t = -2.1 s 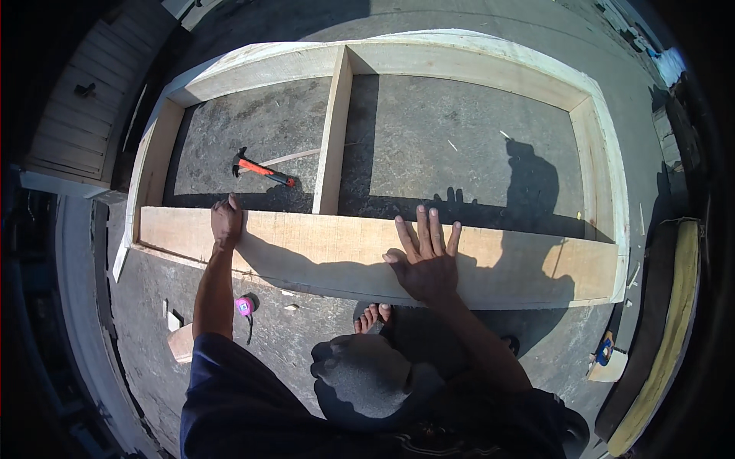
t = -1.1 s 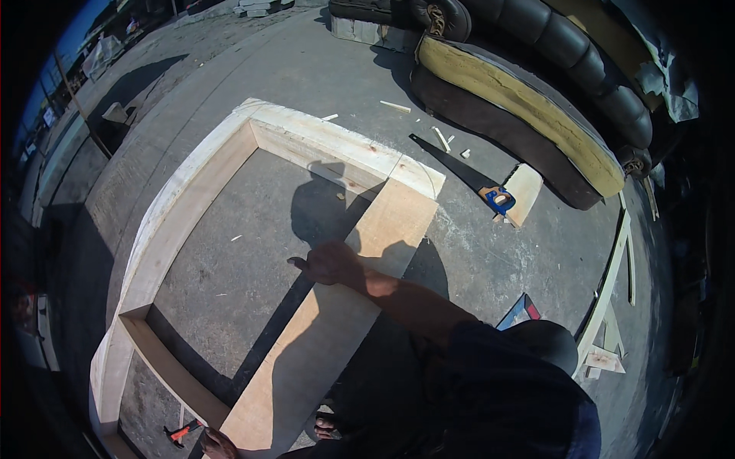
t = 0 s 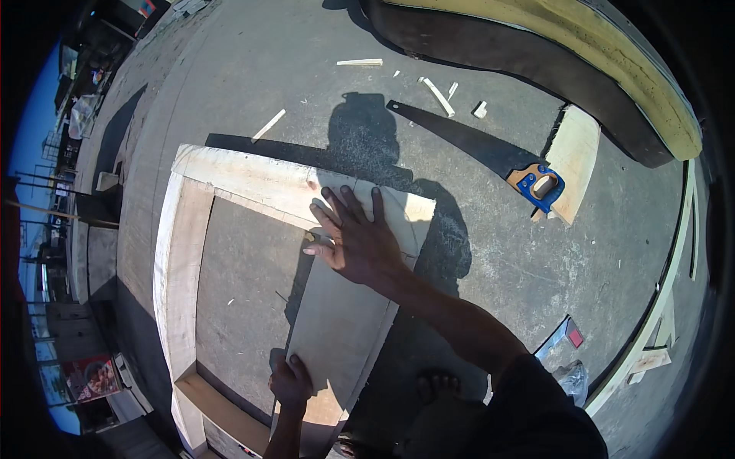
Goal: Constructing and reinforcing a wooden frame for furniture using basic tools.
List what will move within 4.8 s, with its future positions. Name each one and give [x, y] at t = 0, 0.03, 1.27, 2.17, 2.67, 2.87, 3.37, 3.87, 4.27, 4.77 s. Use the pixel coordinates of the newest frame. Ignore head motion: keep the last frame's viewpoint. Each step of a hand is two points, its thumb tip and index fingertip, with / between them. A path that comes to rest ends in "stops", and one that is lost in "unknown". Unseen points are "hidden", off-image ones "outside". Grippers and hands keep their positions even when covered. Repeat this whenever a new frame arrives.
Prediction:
long wide wooden plank: [325, 373] [323, 373] [322, 384] [287, 449] outside outside outside outside outside outside
orange-handled claw hammer: [253, 442] [253, 442] [253, 442] [253, 442] [253, 442] [253, 442] [250, 421] outside [269, 457] [265, 445]
left hand: [293, 352]/[290, 361] [294, 353]/[292, 361] [291, 362]/[290, 368] [271, 435]/[268, 431] outside outside outside stops
right hand: [302, 246]/[302, 200] [307, 241]/[309, 196] [289, 312]/[273, 278] [352, 344]/[345, 334] [249, 454]/[246, 447] [253, 437]/[250, 430] [258, 417]/[251, 412] outside outside outside

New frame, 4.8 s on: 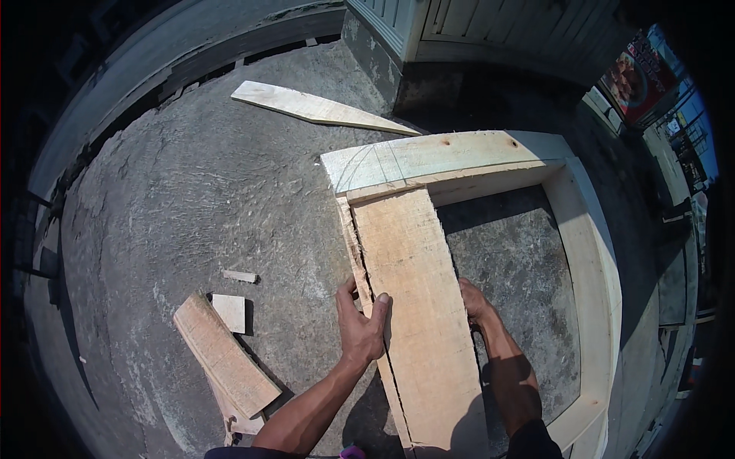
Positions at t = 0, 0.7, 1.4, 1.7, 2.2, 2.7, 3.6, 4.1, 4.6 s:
long wide wooden plank: [432, 379] [430, 380] [434, 377] [426, 372] [434, 374] [412, 418] [444, 433] [444, 433] [464, 436]
orange-handled claw hammer: [473, 326] [472, 317] [475, 322] [473, 327] [517, 299] outside outside outside outside
left hand: [383, 289]/[354, 272] [386, 293]/[355, 276] [383, 288]/[362, 274] [372, 288]/[354, 274] [375, 287]/[357, 274] [363, 264]/[350, 257] [469, 399]/[483, 371] [438, 431]/[445, 408] [491, 443]/[497, 426]
right hand: [441, 282]/[436, 281] [444, 282]/[442, 294] [448, 290]/[446, 299] [445, 288]/[447, 300] [510, 333]/[510, 340] outside outside outside outside

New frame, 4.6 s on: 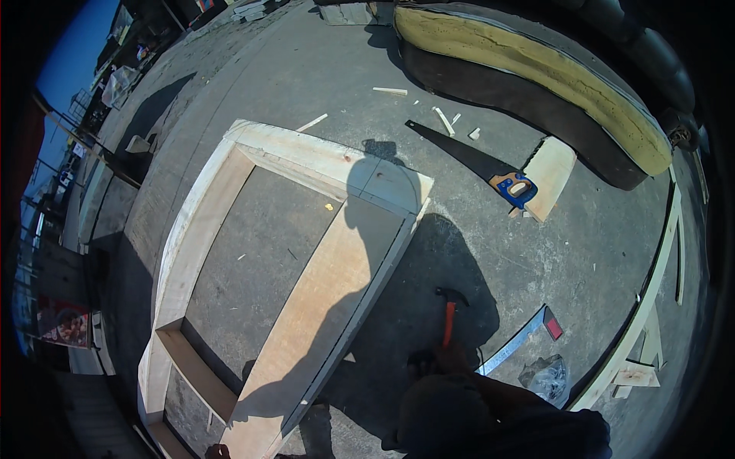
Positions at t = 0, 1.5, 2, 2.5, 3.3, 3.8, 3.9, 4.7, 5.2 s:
long wide wooden plank: [273, 384] hidden hidden [219, 410] [301, 360] [301, 355] [301, 346] [296, 341] [313, 344]
orange-handled claw hammer: [449, 321] hidden hidden hidden [475, 215] stops
hand saw with blue handle: [482, 165] [482, 165] [482, 165] [482, 165] [482, 165] [481, 162] [475, 167] [472, 141] [443, 149]
right hand: [434, 343]/[439, 346] [226, 442]/[167, 397] outside [186, 357]/[202, 336] [368, 309]/[368, 291] [513, 207]/[512, 189] [512, 208]/[508, 191] [507, 182]/[505, 171] [491, 201]/[476, 165]

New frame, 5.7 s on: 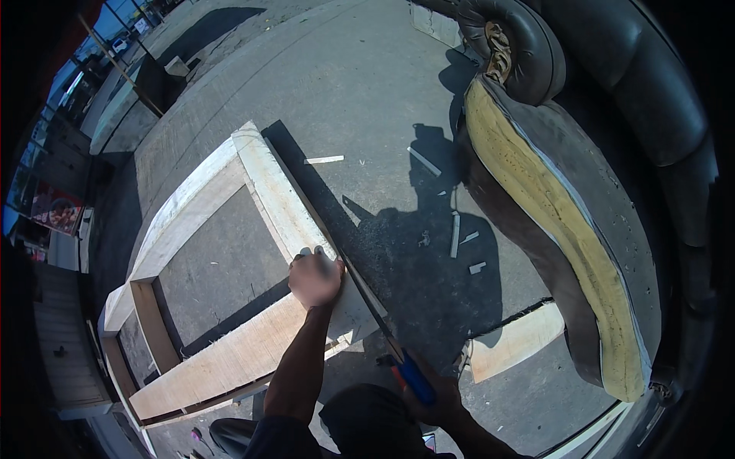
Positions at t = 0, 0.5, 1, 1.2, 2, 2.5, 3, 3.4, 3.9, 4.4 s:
long wide wooden plank: [247, 353] [246, 347] [243, 349] [243, 348] [238, 350] [223, 362] [224, 353] [227, 357] [232, 353] [224, 356]
hand saw with blue handle: [381, 325] [392, 339] [404, 339] [363, 252] [363, 239] [372, 292] [402, 332] [411, 336] [423, 341] [391, 283]
left hand: [340, 258]/[312, 256] [340, 254]/[313, 252] [334, 251]/[314, 250] [337, 252]/[319, 251] [337, 251]/[323, 250] [320, 259]/[308, 256] [324, 254]/[312, 250] [319, 254]/[308, 252] [327, 251]/[316, 248] [327, 250]/[317, 247]
right hand: [405, 389]/[414, 349] [424, 425]/[436, 384] [427, 427]/[438, 387] [375, 323]/[384, 286] [374, 326]/[384, 289] [389, 371]/[396, 333] [437, 434]/[443, 397] [432, 425]/[437, 385] [435, 440]/[446, 402] [395, 362]/[405, 322]

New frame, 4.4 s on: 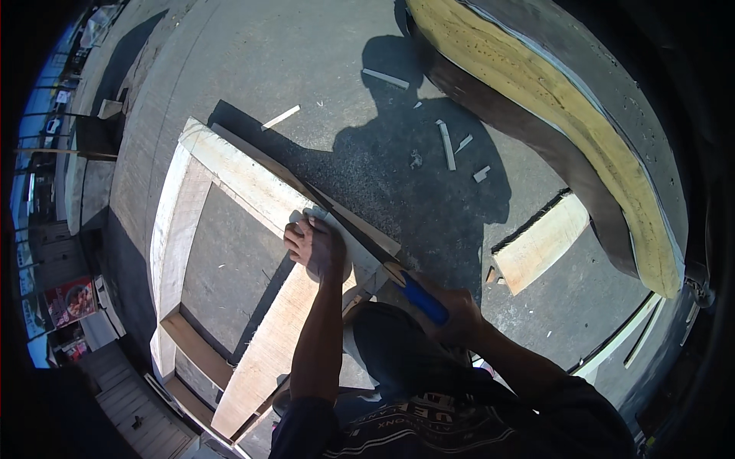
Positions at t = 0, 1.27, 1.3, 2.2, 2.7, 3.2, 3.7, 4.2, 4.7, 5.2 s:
long wide wooden plank: [262, 361] [272, 355] [272, 356] [260, 369] [265, 359] [266, 353] [263, 363] [266, 357] [265, 353] [256, 334]
hand saw with blue handle: [377, 252] [355, 222] [350, 222] [390, 272] [452, 316] [399, 265] [374, 249] [443, 314] [516, 237] [501, 251]
left hand: [314, 216]/[304, 216] [314, 214]/[304, 216] [316, 213]/[307, 215] [303, 223]/[296, 225] [307, 217]/[296, 219] [307, 214]/[300, 217] [302, 210]/[291, 211] [292, 211]/[284, 213] [303, 200]/[286, 202] [210, 391]/[208, 390]
right hand: [420, 311]/[416, 268] [446, 341]/[442, 299] [442, 337]/[436, 295] [437, 339]/[434, 292] [505, 392]/[511, 351] [440, 327]/[439, 286] [427, 305]/[423, 264] [477, 359]/[480, 322] [529, 298]/[529, 278] [442, 324]/[439, 305]

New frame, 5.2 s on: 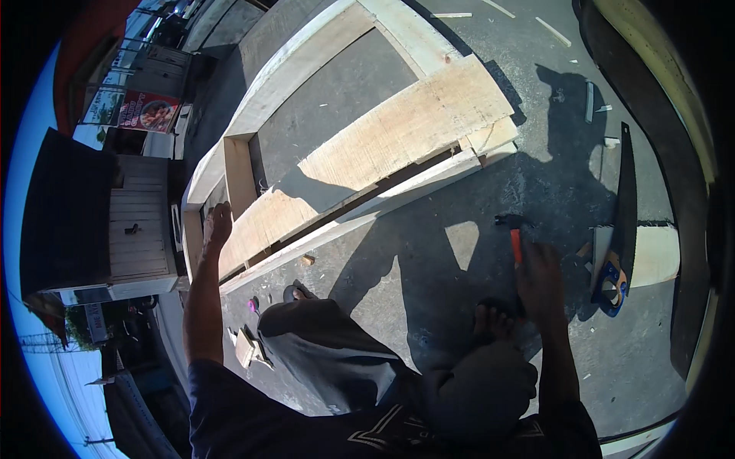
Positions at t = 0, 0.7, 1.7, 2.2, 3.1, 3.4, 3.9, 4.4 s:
long wide wooden plank: [316, 184] [272, 231] [278, 253] [287, 247] [266, 249] [288, 235] [313, 222] [321, 206]
left hand: [228, 203]/[227, 204] [225, 225]/[227, 225] [238, 238]/[241, 246] [236, 240]/[236, 247] [240, 247]/[231, 237] [240, 243]/[236, 232] [254, 234]/[254, 225] [284, 178]/[286, 166]
right hand: [523, 264]/[532, 237] [338, 131]/[347, 127] [331, 170]/[352, 170] [317, 179]/[339, 179] [252, 252]/[249, 232] [259, 242]/[255, 223] [337, 203]/[345, 200] [504, 251]/[518, 258]

